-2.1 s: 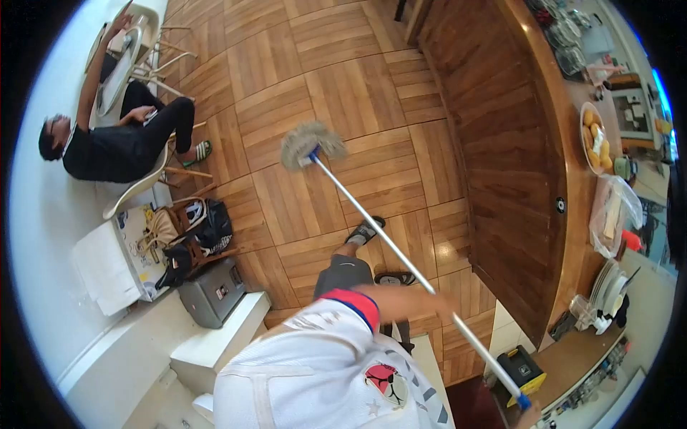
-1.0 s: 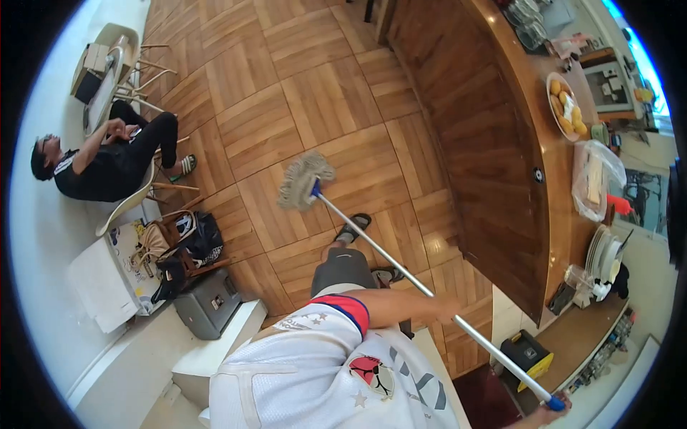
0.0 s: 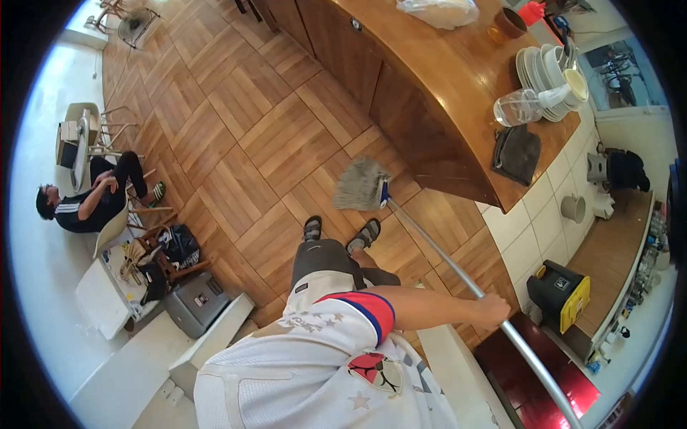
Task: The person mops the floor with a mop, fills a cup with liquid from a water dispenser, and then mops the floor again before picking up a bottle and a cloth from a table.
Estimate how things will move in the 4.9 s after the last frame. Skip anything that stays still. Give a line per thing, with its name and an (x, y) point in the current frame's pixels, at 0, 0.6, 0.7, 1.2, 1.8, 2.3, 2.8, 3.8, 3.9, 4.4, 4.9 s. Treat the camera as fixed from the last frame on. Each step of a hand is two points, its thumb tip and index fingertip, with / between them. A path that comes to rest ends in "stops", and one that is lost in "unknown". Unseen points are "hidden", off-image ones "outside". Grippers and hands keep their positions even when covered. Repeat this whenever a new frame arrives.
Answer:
string mop with silver handle: (442, 254) (251, 226) (237, 239) (396, 251) (240, 313) (235, 275) (379, 341) (305, 306) (325, 313) (457, 300) (285, 331)
left hand: (491, 322)/(491, 318) (289, 223)/(285, 220) (270, 232)/(265, 229) (481, 285)/(480, 281) (295, 297)/(293, 297) (310, 248)/(308, 242) (401, 372)/(400, 367) (357, 318)/(356, 311) (380, 331)/(376, 323) (519, 308)/(511, 301) (293, 321)/(303, 322)

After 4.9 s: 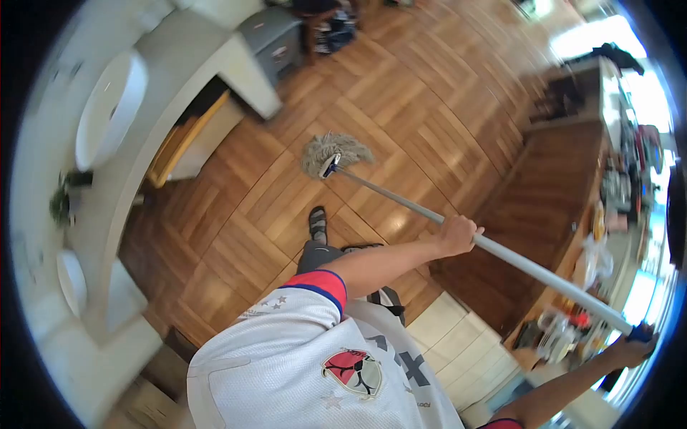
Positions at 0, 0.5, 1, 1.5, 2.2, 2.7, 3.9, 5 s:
string mop with silver handle: (421, 210) (237, 234) (257, 233) (283, 256) (269, 258) (312, 203) (310, 196) hidden
left hand: (481, 233)/(468, 239) (279, 216)/(276, 214) (299, 180)/(296, 182) (299, 222)/(300, 221) (369, 304)/(368, 305) (440, 271)/(446, 270) (425, 279)/(432, 276) unknown

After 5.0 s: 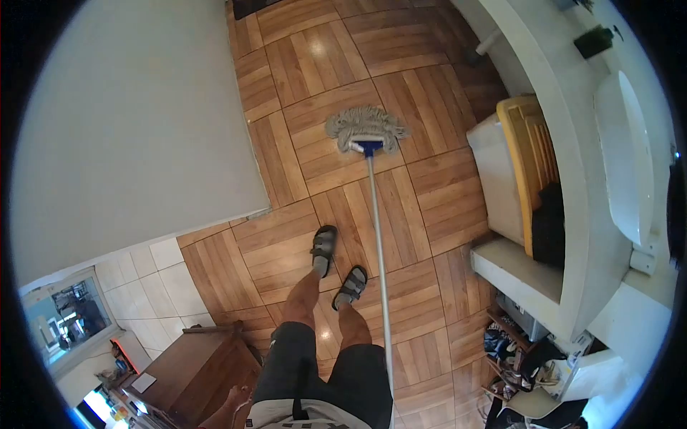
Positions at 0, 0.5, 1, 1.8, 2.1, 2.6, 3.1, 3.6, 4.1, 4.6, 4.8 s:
string mop with silver handle: hidden (338, 54) (341, 59) (384, 235) (421, 103) (509, 269) (475, 294) (526, 169) (509, 162) (496, 157) (474, 27)

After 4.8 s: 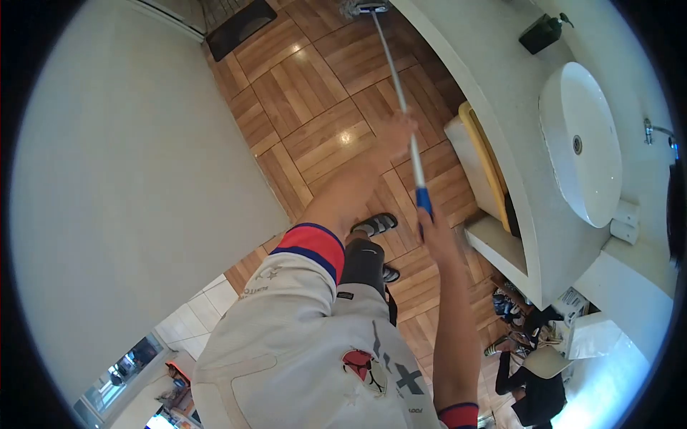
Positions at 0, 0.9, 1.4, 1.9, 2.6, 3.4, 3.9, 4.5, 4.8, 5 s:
string mop with silver handle: (399, 94) (442, 329) (460, 248) (471, 368) (479, 367) (451, 309) (491, 373) (360, 323) (350, 355) (369, 394)
left hand: (410, 139)/(413, 133) (438, 389)/(437, 381) (438, 264)/(433, 255) (455, 402)/(455, 396) (465, 396)/(465, 393) (420, 277)/(420, 263) (498, 405)/(498, 401) (382, 334)/(387, 330) (350, 322)/(351, 319) (375, 401)/(374, 396)
right hand: (426, 215)/(423, 213) outside (482, 411)/(478, 410) outside outside (509, 385)/(506, 385) unknown

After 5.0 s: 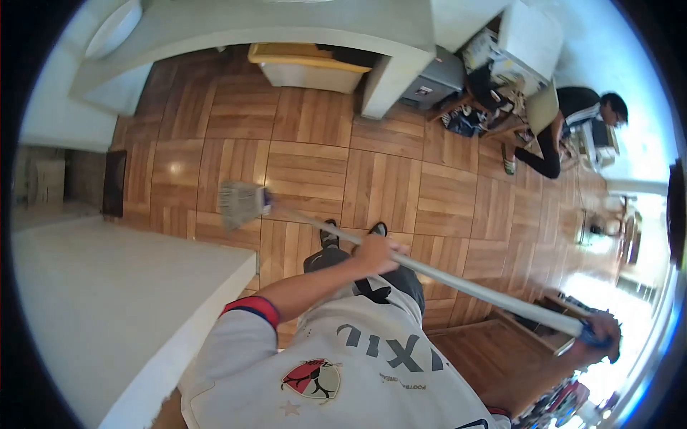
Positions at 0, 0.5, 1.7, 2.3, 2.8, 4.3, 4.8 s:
string mop with silver handle: (350, 238) (492, 264) (456, 330) (410, 363) (359, 414) (372, 384) (408, 385)
left hand: (399, 258)/(395, 255) (480, 290)/(480, 287) (620, 202)/(614, 191) (388, 308)/(395, 307) (308, 397)/(308, 399) (331, 380)/(331, 379) (384, 356)/(386, 354)
right hand: (613, 332)/(608, 334) outside outside outside unknown

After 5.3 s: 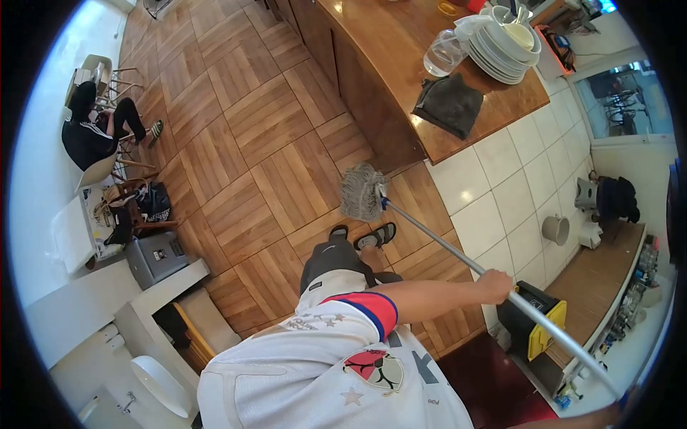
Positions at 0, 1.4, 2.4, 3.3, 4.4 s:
string mop with silver handle: (449, 248) (479, 213) (478, 198) (417, 291) (504, 169)
left hand: (500, 293)/(497, 289) (560, 211)/(557, 209) (546, 174)/(541, 172) (463, 285)/(458, 283) (564, 281)/(562, 280)

